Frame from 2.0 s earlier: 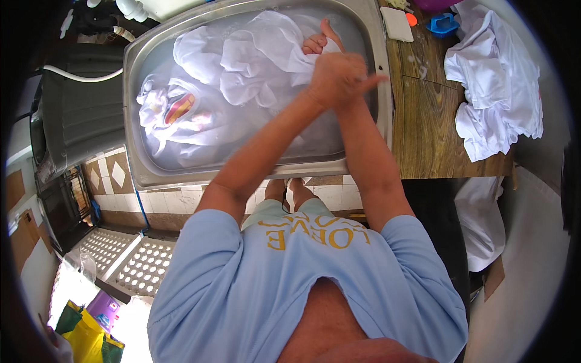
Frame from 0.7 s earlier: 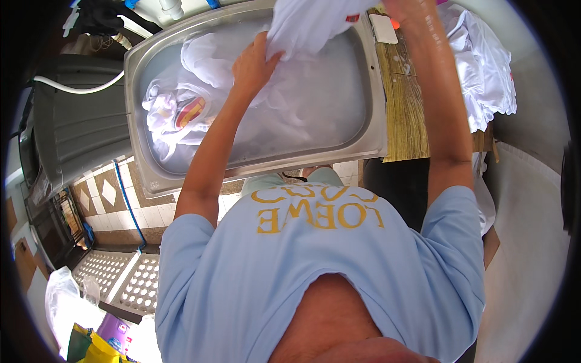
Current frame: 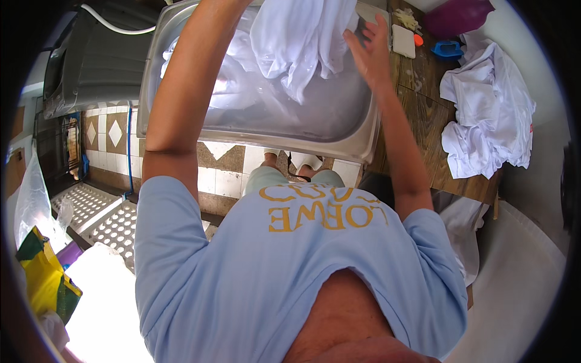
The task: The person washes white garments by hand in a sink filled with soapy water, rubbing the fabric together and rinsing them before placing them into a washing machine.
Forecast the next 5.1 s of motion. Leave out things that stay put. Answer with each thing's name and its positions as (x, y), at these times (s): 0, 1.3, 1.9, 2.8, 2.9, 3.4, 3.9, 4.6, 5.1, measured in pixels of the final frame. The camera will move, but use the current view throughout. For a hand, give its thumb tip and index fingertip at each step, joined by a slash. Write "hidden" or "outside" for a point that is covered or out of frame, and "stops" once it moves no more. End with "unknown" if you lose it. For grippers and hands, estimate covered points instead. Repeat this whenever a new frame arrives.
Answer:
white tank top with colorful logo: (300, 38) (285, 39) (293, 23) (304, 34) (302, 36) (308, 48) (299, 48) (292, 44) (303, 43)
left hand: outside (253, 5)/(258, 7) (250, 14)/(250, 15) (251, 29)/(255, 36) (245, 6)/(255, 16) outside outside outside unknown
right hand: (347, 29)/(364, 24) (344, 50)/(338, 45) outside unknown

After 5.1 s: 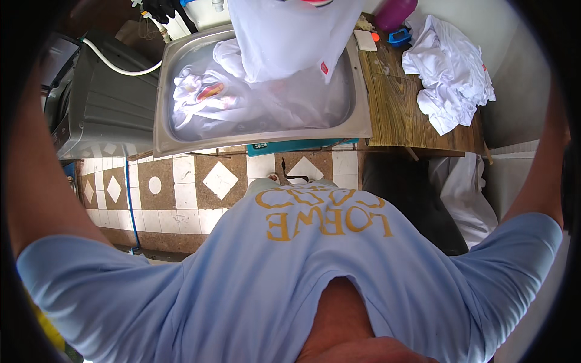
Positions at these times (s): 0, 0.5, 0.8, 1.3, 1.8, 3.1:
white tank top with colorful logo: (299, 45) (308, 42) (296, 79) (288, 80) (294, 82) (287, 82)

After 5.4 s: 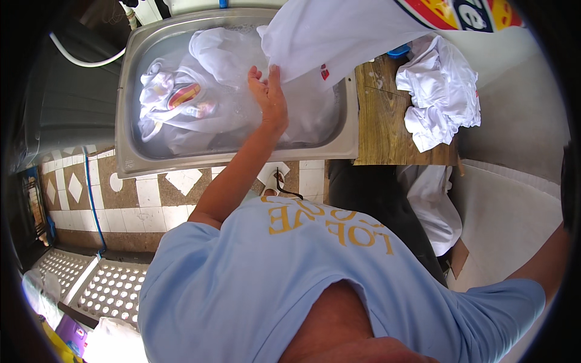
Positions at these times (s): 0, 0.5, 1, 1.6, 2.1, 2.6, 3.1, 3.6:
white tank top with colorful logo: hidden (365, 65) (306, 70) (289, 87) (305, 86) (286, 89) (294, 86) (283, 73)
left hand: (271, 68)/(258, 65) (290, 35)/(283, 31) (297, 40)/(302, 21) (275, 58)/(272, 48) (318, 62)/(312, 61) (275, 41)/(270, 44) (286, 87)/(287, 79) (233, 54)/(224, 55)

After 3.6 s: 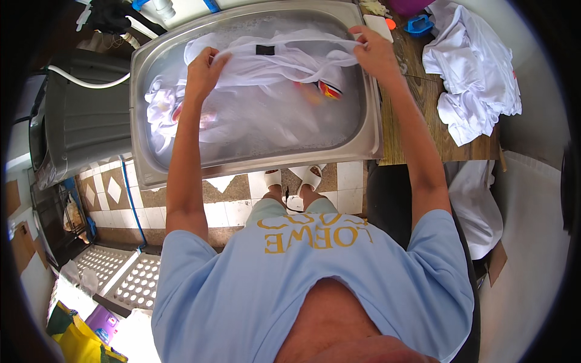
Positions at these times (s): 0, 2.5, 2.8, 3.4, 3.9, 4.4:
white tank top with colorful logo: (286, 68) (289, 46) (299, 14) (288, 47) (280, 63) (299, 49)
left hand: (228, 57)/(220, 60) (336, 4)/outside (302, 57)/(256, 10) (276, 47)/(253, 20) (257, 43)/(261, 35) (307, 58)/(304, 50)
right hand: (353, 46)/(348, 31) outside outside (359, 47)/(320, 25) (321, 31)/(297, 30) (288, 35)/(284, 41)

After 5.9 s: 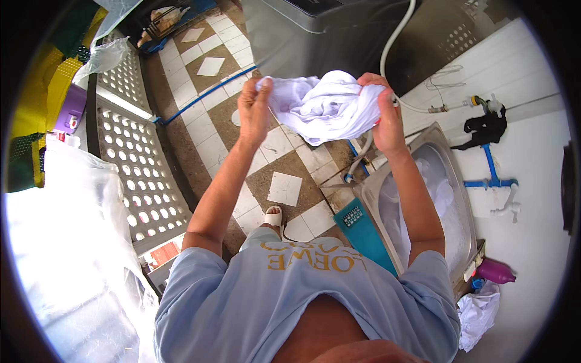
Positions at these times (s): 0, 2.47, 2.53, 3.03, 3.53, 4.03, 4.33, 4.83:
white tank top with colorful logo: (322, 107) hidden outside outside outside hidden hidden hidden

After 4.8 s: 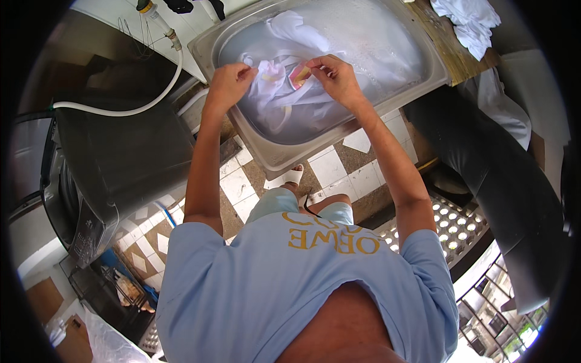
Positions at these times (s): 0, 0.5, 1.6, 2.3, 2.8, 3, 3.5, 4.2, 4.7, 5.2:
white garment with colorful logo and stains: (286, 82) (291, 70) (339, 27) (344, 40) (322, 39) (328, 48) (320, 39) (335, 26) (335, 26) (347, 15)
left hand: (253, 72)/(250, 69) (261, 34)/(264, 36) outside/(324, 4) (402, 34)/(395, 30) (354, 6)/(347, 5) (373, 23)/(366, 22) (346, 0)/(343, 6) outside outside outside/(351, 0)
right hand: (316, 70)/(310, 65) (282, 41)/(261, 40) (374, 11)/(368, 6) (363, 14)/(363, 21) (354, 4)/(343, 6) (369, 6)/(365, 9) (356, 11)/(342, 14) outside/(369, 12) (355, 5)/outside outside

